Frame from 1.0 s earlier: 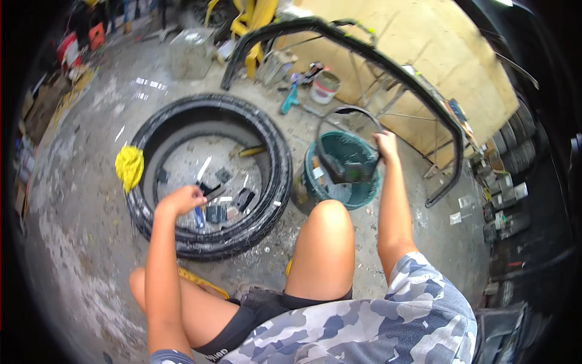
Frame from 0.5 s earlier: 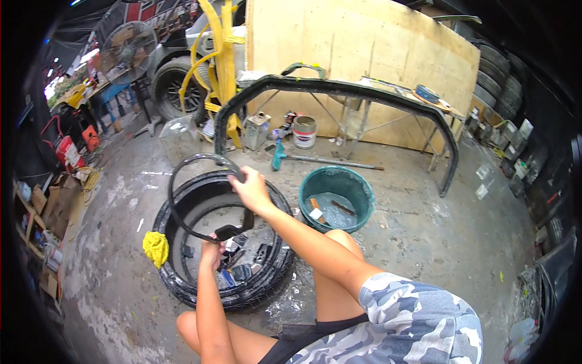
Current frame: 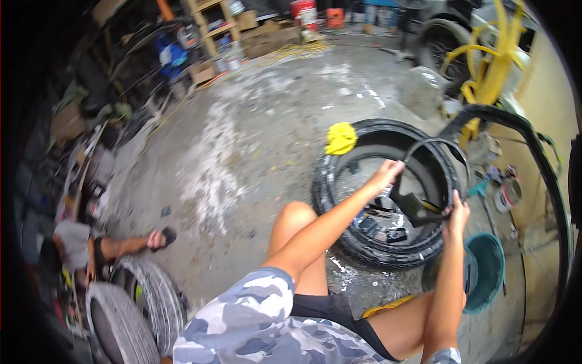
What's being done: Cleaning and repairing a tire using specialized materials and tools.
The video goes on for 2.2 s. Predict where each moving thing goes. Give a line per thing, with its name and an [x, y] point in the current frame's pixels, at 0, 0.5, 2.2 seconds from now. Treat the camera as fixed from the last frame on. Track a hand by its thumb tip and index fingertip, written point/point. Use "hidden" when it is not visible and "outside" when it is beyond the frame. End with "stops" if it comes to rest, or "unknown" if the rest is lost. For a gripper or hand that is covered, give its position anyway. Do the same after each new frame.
black ring-shaped plastic trim piece: [429, 184] [406, 198] [426, 193]
left hand: [400, 163]/[399, 164] [380, 191]/[373, 174] [400, 187]/[398, 180]
right hand: [455, 190]/[455, 196] [438, 194]/[446, 184] unknown

